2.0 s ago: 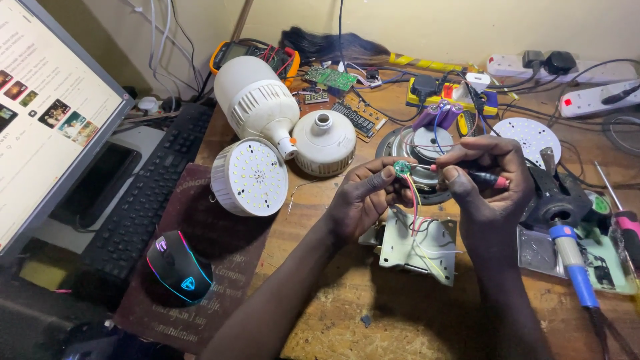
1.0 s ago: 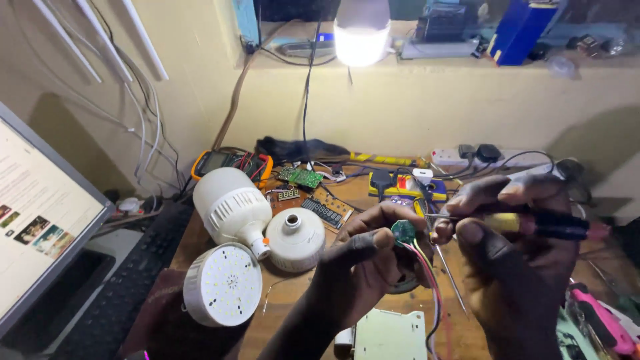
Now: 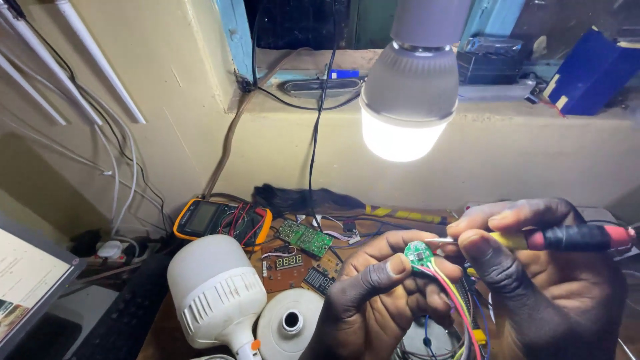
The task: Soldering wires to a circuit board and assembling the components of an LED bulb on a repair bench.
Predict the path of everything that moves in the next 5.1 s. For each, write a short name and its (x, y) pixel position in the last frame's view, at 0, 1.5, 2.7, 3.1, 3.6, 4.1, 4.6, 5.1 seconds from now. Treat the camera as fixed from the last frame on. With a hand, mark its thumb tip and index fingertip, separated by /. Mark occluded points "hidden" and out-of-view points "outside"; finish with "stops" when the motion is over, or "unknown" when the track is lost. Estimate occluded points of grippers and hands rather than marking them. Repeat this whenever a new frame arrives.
small round green circuit board with wires: (418, 254) (420, 226) (417, 231) (430, 241) (431, 246) (419, 243) stops
screwdriver with black, red and yellow handle: (545, 239) (550, 218) (555, 236) (560, 250) (561, 262) (546, 255) (546, 249) (546, 247)
left hand: (406, 266)/(439, 246) (408, 237)/(444, 211) (404, 244)/(438, 213) (414, 254)/(450, 224) (412, 261)/(450, 225) (402, 256)/(435, 227) (401, 249)/(439, 223) (401, 250)/(441, 227)
right hand: (473, 241)/(500, 229) (468, 214)/(503, 205) (469, 244)/(513, 223) (482, 252)/(540, 228) (486, 267)/(542, 249) (466, 255)/(516, 241) (469, 248)/(516, 231) (470, 251)/(520, 232)

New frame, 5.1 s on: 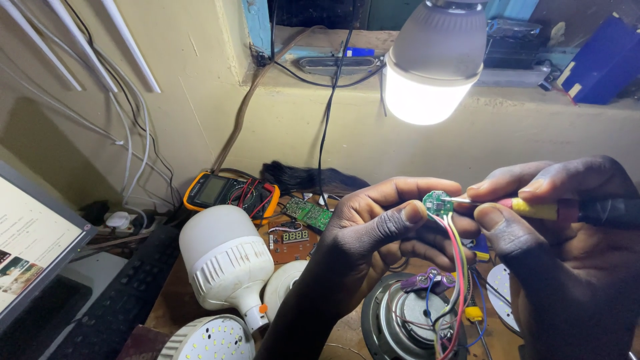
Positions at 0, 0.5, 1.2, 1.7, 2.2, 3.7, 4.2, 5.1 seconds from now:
small round green circuit board with wires: (438, 204) (440, 204) (439, 203) (442, 203) (442, 203) outside outside outside
screwdriver with black, red and yellow handle: (564, 210) (565, 210) (562, 209) (565, 208) (566, 208) (500, 350) outside outside
left hand: (420, 211)/(457, 194) (422, 212)/(458, 193) (425, 211)/(460, 192) (426, 211)/(462, 192) (426, 210)/(462, 193) (362, 350)/(369, 350) outside outside/(251, 344)
right hand: (486, 216)/(539, 196) (487, 213)/(536, 195) (483, 212)/(532, 194) (483, 212)/(538, 192) (485, 209)/(538, 192) outside outside outside

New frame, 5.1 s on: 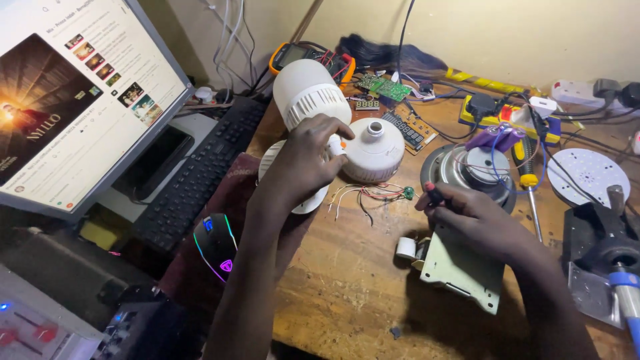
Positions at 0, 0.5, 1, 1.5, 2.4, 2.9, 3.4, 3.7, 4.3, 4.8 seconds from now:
small round green circuit board with wires: (408, 192) (408, 192) (408, 192) (431, 192) stops
screwdriver with black, red and yellow handle: (434, 196) (494, 213) (514, 208) (504, 156) (483, 219) (483, 230) (537, 250) (559, 250) (510, 252) (508, 224)
metal heatsink block with pale plate: (462, 268) (483, 278) (483, 279) (483, 279) (478, 285) (470, 278) (505, 291) (519, 292) (502, 291) (504, 266)
round bulb head with exposed LED panel: (285, 180) (285, 180) (285, 180) (285, 180) (277, 143) (291, 168) (309, 175) stops
small white bulb base cap: (406, 248) (406, 248) (406, 248) (406, 248) (406, 248) (406, 248) (406, 248) (406, 248) (414, 207) (395, 162)
left hand: (340, 160)/(351, 141) (375, 185)/(379, 169) (375, 211)/(380, 201) (386, 191)/(397, 184) (268, 116)/(265, 107) (295, 146)/(296, 129) (363, 164)/(363, 134) (410, 250)/(420, 222) (416, 220)/(423, 203) (395, 154)/(397, 144)
right hand: (433, 211)/(419, 207) (488, 227)/(476, 225) (501, 215)/(487, 209) (492, 166)/(477, 161) (464, 239)/(478, 224) (449, 263)/(482, 236) (507, 276)/(530, 273) (523, 275)/(539, 251) (482, 287)/(506, 263) (476, 253)/(508, 230)

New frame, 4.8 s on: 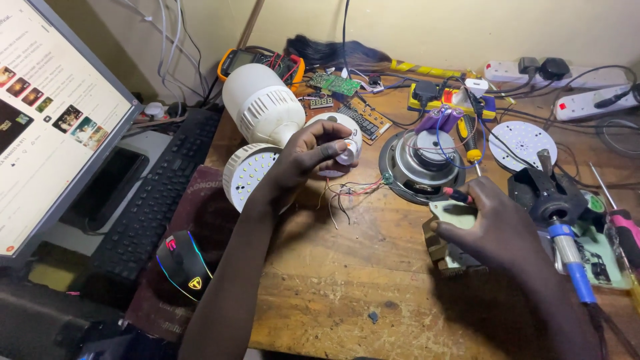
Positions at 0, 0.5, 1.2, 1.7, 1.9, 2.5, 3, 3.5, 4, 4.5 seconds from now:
screwdriver with black, red and yellow handle: (458, 196) (472, 187) (510, 198) (551, 221) (557, 228) (491, 185) (471, 177) (349, 171) (382, 138) (426, 96)
metal heatsink block with pale plate: (458, 235) (456, 232) (464, 241) (474, 257) (475, 258) (463, 249) (449, 236) stops
white bulb housing with open neck: (334, 138) (334, 138) (334, 138) (334, 138) (334, 138) (339, 142) (336, 88) (346, 106) (348, 113) (357, 144)
small white bulb base cap: (346, 152) (317, 131) (310, 132) (355, 163) (377, 192) (402, 229) stops
left hand: (344, 145)/(346, 135) (311, 119)/(317, 115) (297, 123)/(313, 116) (358, 154)/(359, 151) (386, 198)/(385, 191) (349, 134)/(342, 105) (313, 59)/(310, 46) (349, 96)/(344, 77) (352, 108)/(351, 89) (358, 130)/(362, 115)
right hand: (434, 227)/(459, 202) (445, 195)/(465, 180) (476, 187)/(466, 201) (527, 216)/(508, 228) (534, 229)/(510, 234) (460, 183)/(450, 195) (444, 177)/(437, 184) (352, 177)/(344, 171) (322, 177)/(335, 167) (407, 111)/(407, 120)

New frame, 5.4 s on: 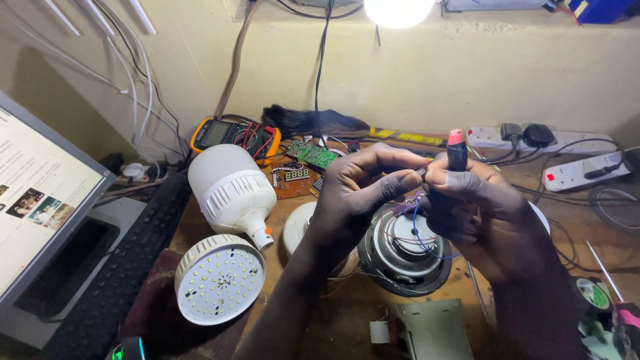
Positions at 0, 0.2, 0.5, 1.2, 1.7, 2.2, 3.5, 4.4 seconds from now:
screwdriver with black, red and yellow handle: (457, 160) (461, 159) (462, 160) (459, 162) (471, 162) (467, 162) (472, 161) (475, 159)
left hand: (415, 179)/(420, 164) (418, 179)/(426, 167) (416, 178)/(426, 167) (419, 179)/(427, 174) (417, 176)/(429, 180) (415, 174)/(426, 179) stops
right hand: (440, 180)/(442, 186) (443, 181)/(442, 184) (442, 181)/(445, 186) (444, 185)/(448, 194) (445, 179)/(458, 193) (441, 179)/(451, 189) (440, 181)/(448, 187) (450, 174)/(446, 186)

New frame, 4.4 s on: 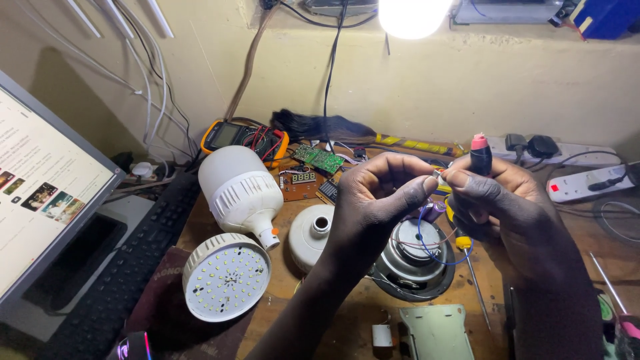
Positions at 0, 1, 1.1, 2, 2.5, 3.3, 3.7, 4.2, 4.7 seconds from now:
screwdriver with black, red and yellow handle: (481, 163) (473, 166) (472, 166) (469, 167) (468, 168) (469, 169) (468, 169) (477, 168) (478, 169)
left hand: (434, 183)/(435, 177) (435, 181)/(433, 178) (435, 181)/(433, 178) (426, 176)/(426, 179) (421, 174)/(427, 179) (418, 176)/(430, 186) (419, 171)/(425, 190) (427, 174)/(430, 186) (427, 174)/(430, 185)
right hand: (457, 177)/(452, 188) (456, 184)/(440, 182) (456, 184)/(440, 182) (452, 184)/(434, 182) (450, 183)/(435, 182) (440, 182)/(433, 172) (435, 184)/(429, 176) (443, 183)/(435, 178) (444, 182)/(436, 177)

